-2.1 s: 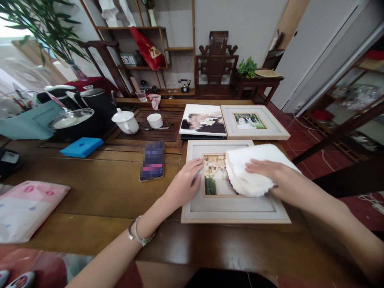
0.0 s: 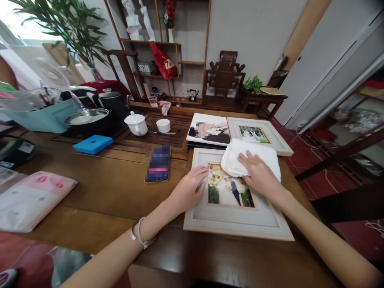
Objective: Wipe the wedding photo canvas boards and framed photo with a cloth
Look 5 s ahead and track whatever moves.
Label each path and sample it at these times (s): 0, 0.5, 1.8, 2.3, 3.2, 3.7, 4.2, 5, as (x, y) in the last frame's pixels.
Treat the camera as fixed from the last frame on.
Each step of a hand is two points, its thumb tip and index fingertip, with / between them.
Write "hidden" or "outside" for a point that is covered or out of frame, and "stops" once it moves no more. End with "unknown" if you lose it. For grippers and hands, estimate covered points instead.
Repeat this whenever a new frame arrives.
white cleaning cloth: (250, 160) (247, 198) hidden (221, 150) (241, 154) (250, 156) (260, 221) (264, 204)
right hand: (249, 175)/(236, 160) (264, 212)/(235, 192) unknown

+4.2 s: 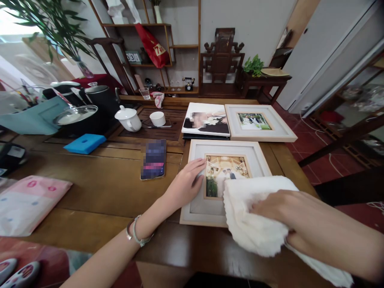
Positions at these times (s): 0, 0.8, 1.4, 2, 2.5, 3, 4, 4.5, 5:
white cleaning cloth: (261, 213) (265, 195) (253, 149) (246, 214) (245, 148) (226, 214) (213, 144) (260, 156) (262, 175)
right hand: (282, 220)/(248, 211) (281, 216)/(247, 197) (255, 164)/(240, 150) (275, 232)/(230, 214) (245, 162)/(231, 151) (214, 241)/(201, 214) (210, 155)/(204, 156) (264, 168)/(247, 166) unknown

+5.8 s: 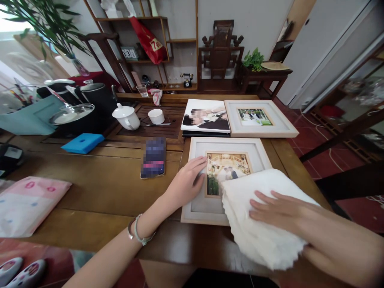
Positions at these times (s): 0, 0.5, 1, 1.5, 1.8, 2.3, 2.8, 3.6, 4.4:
white cleaning cloth: (269, 214) (256, 148) (247, 198) (242, 162) (226, 214) (251, 161) (216, 140) (277, 226) (250, 219)
right hand: (301, 234)/(250, 214) (255, 163)/(241, 149) (275, 214)/(235, 199) (235, 175)/(226, 163) (210, 235)/(202, 216) (251, 169)/(236, 165) (213, 152)/(199, 147) (299, 246)/(252, 224) (273, 237)/(233, 217)

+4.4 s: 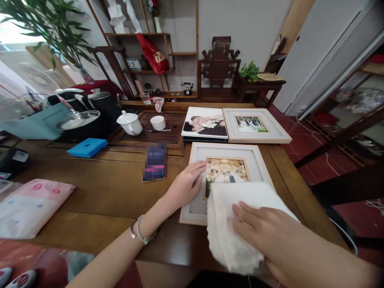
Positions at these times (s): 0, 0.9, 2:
white cleaning cloth: (246, 220) (227, 219) (259, 170)
right hand: (268, 236)/(230, 218) (220, 241)/(207, 215) (270, 181)/(246, 174)

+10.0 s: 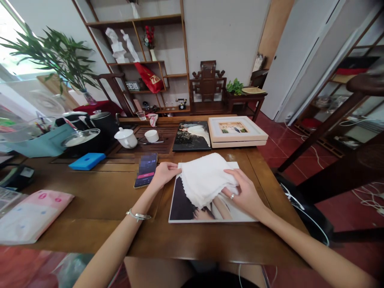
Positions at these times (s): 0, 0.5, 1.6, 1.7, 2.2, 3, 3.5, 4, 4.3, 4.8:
white cleaning cloth: (208, 178) (206, 175) (190, 181) (191, 181) (190, 184) (190, 166) (193, 220) (198, 176) (218, 210) (193, 177)
left hand: (181, 170)/(179, 169) (210, 198)/(214, 176) (184, 199)/(191, 184) (184, 198)/(194, 180) (174, 203)/(194, 182) (182, 179)/(192, 163) (176, 254)/(198, 212) (195, 192)/(207, 170) (212, 238)/(227, 204) (195, 194)/(198, 171)
right hand: (224, 187)/(223, 173) (223, 191)/(226, 167) (231, 185)/(223, 174) (230, 185)/(223, 173) (229, 184)/(223, 173) (228, 185)/(222, 173) (228, 185)/(222, 173) (228, 184)/(223, 173) (231, 184)/(223, 173) (234, 179)/(224, 173)

